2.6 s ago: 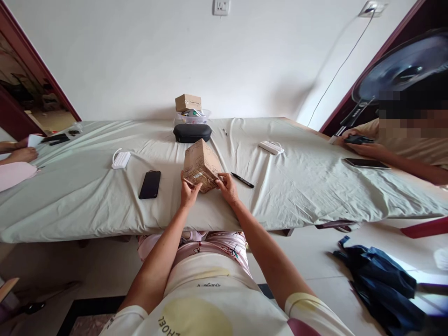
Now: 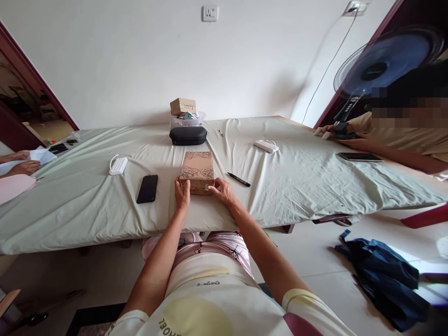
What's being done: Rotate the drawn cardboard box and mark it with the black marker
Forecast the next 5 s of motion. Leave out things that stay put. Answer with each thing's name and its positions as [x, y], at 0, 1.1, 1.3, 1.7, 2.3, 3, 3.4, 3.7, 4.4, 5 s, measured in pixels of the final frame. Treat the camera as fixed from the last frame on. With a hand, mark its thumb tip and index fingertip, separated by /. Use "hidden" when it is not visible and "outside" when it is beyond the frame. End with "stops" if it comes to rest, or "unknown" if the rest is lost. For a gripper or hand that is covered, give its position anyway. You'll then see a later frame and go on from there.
cardboard box with drawn patterns: [197, 172] [198, 167] [195, 167] [197, 167] [203, 165] [203, 166] stops
left hand: [187, 180]/[182, 174] [202, 189]/[195, 182] [198, 187]/[190, 182] [196, 187]/[190, 182] [195, 184]/[191, 175] [192, 185]/[190, 174] [192, 186]/[190, 175] [191, 185]/[190, 175] [195, 189]/[195, 184] [199, 188]/[200, 194]
right hand: [208, 185]/[212, 183] [213, 178]/[215, 175] [207, 184]/[212, 178] [206, 186]/[211, 181] [206, 185]/[213, 182] [207, 185]/[213, 181] [210, 184]/[213, 180] [208, 184]/[212, 182] [210, 183]/[213, 177] [204, 187]/[217, 167]

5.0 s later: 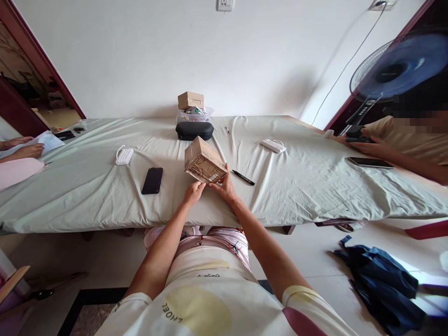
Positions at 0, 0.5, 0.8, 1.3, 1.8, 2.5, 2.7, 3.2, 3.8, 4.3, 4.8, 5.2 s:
left hand: [203, 183]/[204, 189] [196, 177]/[194, 178] [194, 175]/[185, 166] [195, 176]/[186, 166] [196, 176]/[192, 172] [201, 180]/[197, 176] [200, 180]/[197, 175] [197, 184]/[195, 172] [201, 179]/[195, 174] [198, 178]/[195, 175] [198, 179]/[197, 179] [197, 177]/[191, 169]
right hand: [209, 182]/[223, 163] [213, 181]/[227, 162] [215, 184]/[220, 165] [214, 185]/[217, 170] [221, 175]/[223, 168] [227, 172]/[228, 164] [225, 172]/[225, 164] [219, 170]/[218, 164] [219, 172]/[217, 164] [219, 175]/[219, 164] [219, 175]/[218, 167] [218, 177]/[217, 172]

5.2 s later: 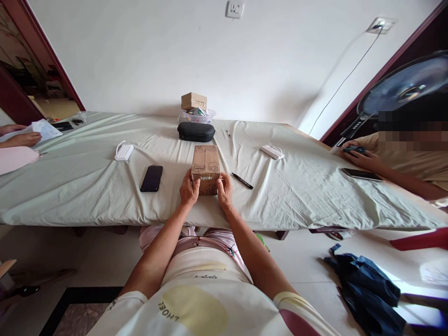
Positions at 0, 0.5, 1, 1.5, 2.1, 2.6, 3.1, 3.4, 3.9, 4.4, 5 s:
black marker: [242, 180] [242, 180] [242, 180] [242, 180] [242, 180] [242, 180] [242, 180] [242, 180] [237, 181] [229, 181] [213, 189]
left hand: [197, 178]/[192, 169] [196, 176]/[194, 169] [197, 177]/[195, 168] [198, 177]/[197, 171] [207, 184]/[191, 169] stops
right hand: [218, 179]/[217, 174] [220, 177]/[217, 175] [221, 177]/[218, 174] [221, 176]/[218, 173] [221, 177]/[228, 169] [200, 170]/[206, 159] [202, 171]/[209, 157] [227, 169]/[231, 159] [239, 185]/[235, 181] [227, 188]/[228, 181] [216, 193]/[211, 188]

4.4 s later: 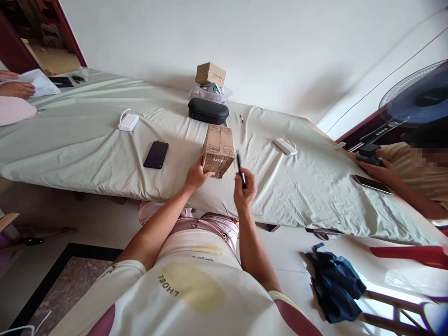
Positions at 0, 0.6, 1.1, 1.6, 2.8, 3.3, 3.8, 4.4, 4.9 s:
black marker: [241, 170] [222, 176] [259, 156] [245, 165] [249, 166] [250, 167] [257, 171] stops
black smartphone: [156, 155] [156, 155] [156, 155] [156, 155] [162, 158] [167, 160] [171, 160] [208, 175] [209, 173]
left hand: [212, 172]/[206, 157] [212, 171]/[207, 158] [211, 172]/[204, 155] [189, 159]/[182, 148] [166, 164]/[152, 161] [160, 165]/[159, 164] [167, 170]/[162, 167] [198, 189]/[195, 182] [197, 187]/[195, 181]
right hand: [236, 176]/[238, 170] [224, 180]/[218, 174] [252, 162]/[252, 155] [237, 171]/[236, 167] [240, 171]/[239, 165] [242, 168]/[243, 164] [258, 168]/[262, 163] [217, 203]/[208, 195] [215, 197]/[210, 190]

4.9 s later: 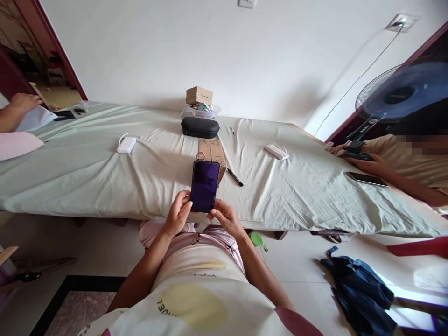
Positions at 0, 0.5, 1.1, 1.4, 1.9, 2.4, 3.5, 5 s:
black smartphone: [204, 186] [157, 174] [155, 176] stops
left hand: [193, 200]/[192, 194] [150, 179]/[150, 176] [149, 180]/[149, 179] [183, 164]/[180, 159] [195, 169]/[193, 167] [197, 170]/[190, 162] [201, 173]/[198, 162] [191, 169]/[191, 168]
right hand: [212, 208]/[207, 202] [220, 166]/[221, 157] [233, 164]/[229, 159] [229, 168]/[227, 164] [222, 177]/[220, 174] [226, 180]/[226, 173] [222, 173]/[225, 163] [226, 172]/[225, 169]

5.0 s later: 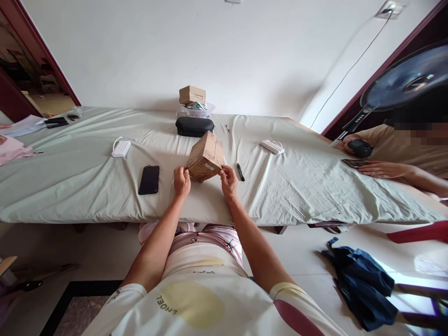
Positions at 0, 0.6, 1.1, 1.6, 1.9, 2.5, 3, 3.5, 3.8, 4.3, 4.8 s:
cardboard box with drawn patterns: [206, 157] [212, 157] [215, 161] [216, 165] [212, 166] [201, 165] [201, 159] [207, 166] [207, 163] [205, 165] [198, 163]
left hand: [186, 169]/[187, 168] [208, 178]/[187, 161] [202, 180]/[191, 160] [198, 179]/[190, 160] [192, 172]/[188, 159] [178, 166]/[180, 164] [180, 166]/[178, 161] [191, 170]/[183, 161] [204, 179]/[208, 167] [201, 178]/[204, 165] [208, 182]/[201, 167]
right hand: [221, 170]/[220, 167] [209, 177]/[209, 173] [221, 172]/[223, 166] [240, 168]/[244, 163] [238, 166]/[234, 170] [225, 169]/[222, 172] [221, 171]/[223, 168] [229, 170]/[230, 165] [208, 178]/[205, 167] [225, 173]/[223, 166] [211, 181]/[204, 173]

